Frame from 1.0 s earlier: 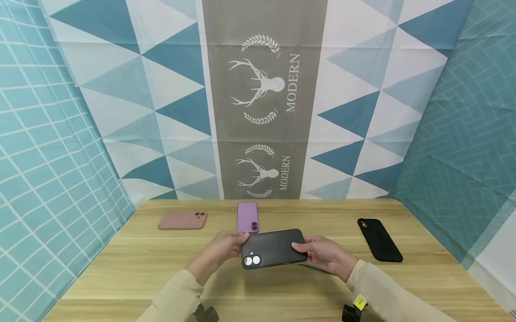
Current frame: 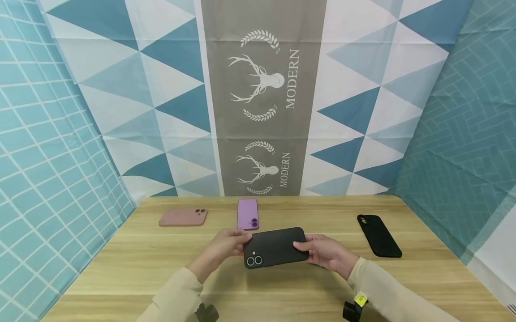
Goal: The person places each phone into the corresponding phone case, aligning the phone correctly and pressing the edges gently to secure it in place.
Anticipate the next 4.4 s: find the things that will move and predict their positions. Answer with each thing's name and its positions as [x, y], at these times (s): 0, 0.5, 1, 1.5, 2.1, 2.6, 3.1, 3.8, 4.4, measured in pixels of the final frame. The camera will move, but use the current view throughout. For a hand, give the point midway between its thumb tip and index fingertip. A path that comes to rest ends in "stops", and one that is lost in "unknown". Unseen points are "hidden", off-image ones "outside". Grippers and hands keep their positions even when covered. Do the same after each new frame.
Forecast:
phone in dark gray case: [276, 248] [275, 248] [275, 249] [268, 247] [266, 245] [265, 242] [265, 242] [262, 245] [255, 243]
left hand: [247, 240] [245, 240] [246, 242] [240, 239] [237, 236] [254, 235] [262, 243] [259, 249] [249, 248]

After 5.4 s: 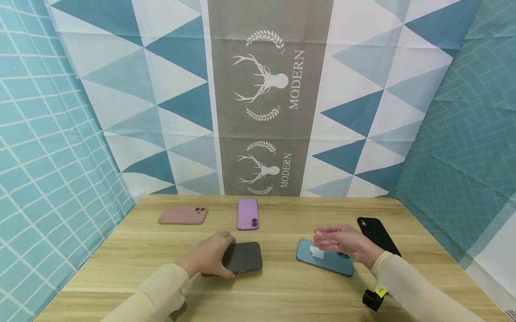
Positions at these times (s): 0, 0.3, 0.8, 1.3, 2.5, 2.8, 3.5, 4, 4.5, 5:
black phone case: [380, 237] [380, 237] [380, 237] [380, 237] [379, 238] [377, 239] [372, 237] [361, 232] [347, 235] [333, 235]
left hand: [229, 262] [227, 265] [225, 271] [225, 271] [236, 250] [235, 251] [233, 253] [233, 251] [232, 248] [248, 235]
right hand: [312, 235] [315, 236] [325, 232] [338, 235] [368, 237] [368, 237] [368, 238] [356, 236] [341, 233] [327, 234]

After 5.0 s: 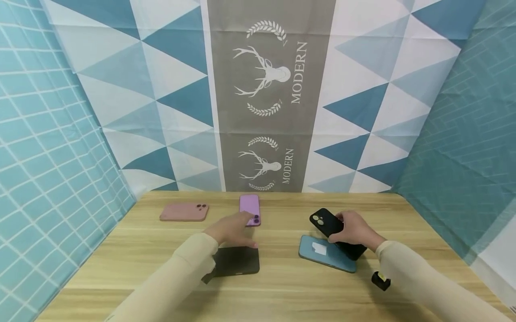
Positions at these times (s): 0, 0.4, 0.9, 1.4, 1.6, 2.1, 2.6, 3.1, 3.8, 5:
black phone case: [337, 233] [327, 236] [326, 237] [326, 237] [327, 239] [326, 240] [322, 236] [316, 227] [308, 237] [302, 234]
purple phone: [250, 209] [250, 209] [252, 207] [252, 209] [252, 211] [247, 212] [261, 205] [271, 214] [277, 233] [283, 245]
left hand: [249, 232] [250, 221] [250, 216] [249, 221] [246, 222] [243, 218] [254, 210] [263, 219] [275, 240] [278, 244]
right hand: [330, 231] [319, 234] [317, 235] [317, 237] [318, 237] [317, 238] [314, 233] [309, 224] [300, 237] [307, 226]

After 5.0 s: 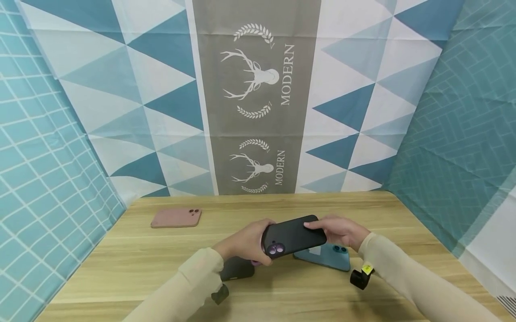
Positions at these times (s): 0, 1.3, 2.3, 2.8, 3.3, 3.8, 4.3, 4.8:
black phone case: [294, 236] [300, 229] [293, 229] [289, 229] [287, 231] [291, 230] [292, 224] [292, 223]
purple phone: [276, 248] [281, 231] [289, 231] [286, 230] [286, 232] [290, 232] [292, 224] [292, 224]
left hand: [271, 246] [253, 225] [262, 228] [256, 229] [255, 229] [258, 231] [266, 231] [267, 230]
right hand: [300, 227] [304, 226] [302, 222] [304, 221] [305, 225] [308, 222] [310, 214] [310, 214]

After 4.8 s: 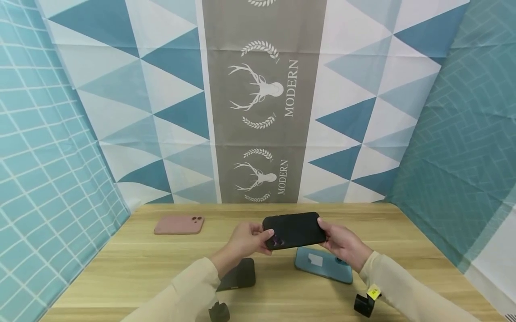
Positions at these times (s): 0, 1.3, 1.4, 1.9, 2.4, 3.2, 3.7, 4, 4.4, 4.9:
black phone case: [294, 231] [289, 231] [287, 230] [282, 230] [284, 231] [286, 232] [286, 238] [286, 238] [283, 234] [283, 235]
purple phone: [294, 232] [289, 232] [287, 231] [282, 231] [284, 232] [286, 233] [286, 238] [286, 238] [283, 234] [283, 235]
left hand: [269, 237] [262, 233] [260, 230] [255, 231] [256, 231] [260, 229] [258, 236] [259, 235] [256, 230] [253, 229]
right hand: [313, 222] [307, 229] [307, 228] [301, 233] [302, 235] [302, 227] [301, 229] [302, 230] [299, 232] [296, 253]

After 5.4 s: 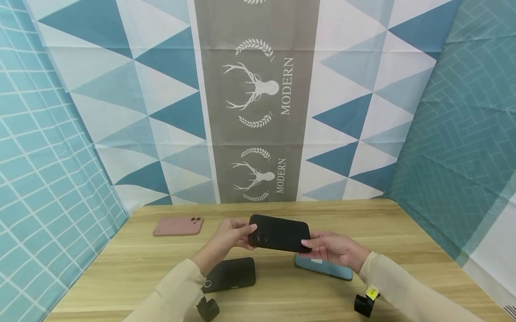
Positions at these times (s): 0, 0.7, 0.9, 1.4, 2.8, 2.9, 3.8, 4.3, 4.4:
black phone case: [280, 233] [287, 244] [288, 245] [287, 247] [286, 248] [286, 248] [286, 243] stops
purple phone: [280, 233] [287, 244] [288, 245] [287, 247] [286, 248] [286, 248] [286, 243] stops
left hand: [253, 230] [258, 246] [257, 254] [254, 260] [251, 253] [250, 252] [253, 249] stops
right hand: [298, 240] [301, 235] [301, 234] [299, 235] [301, 238] [300, 237] [301, 231] stops

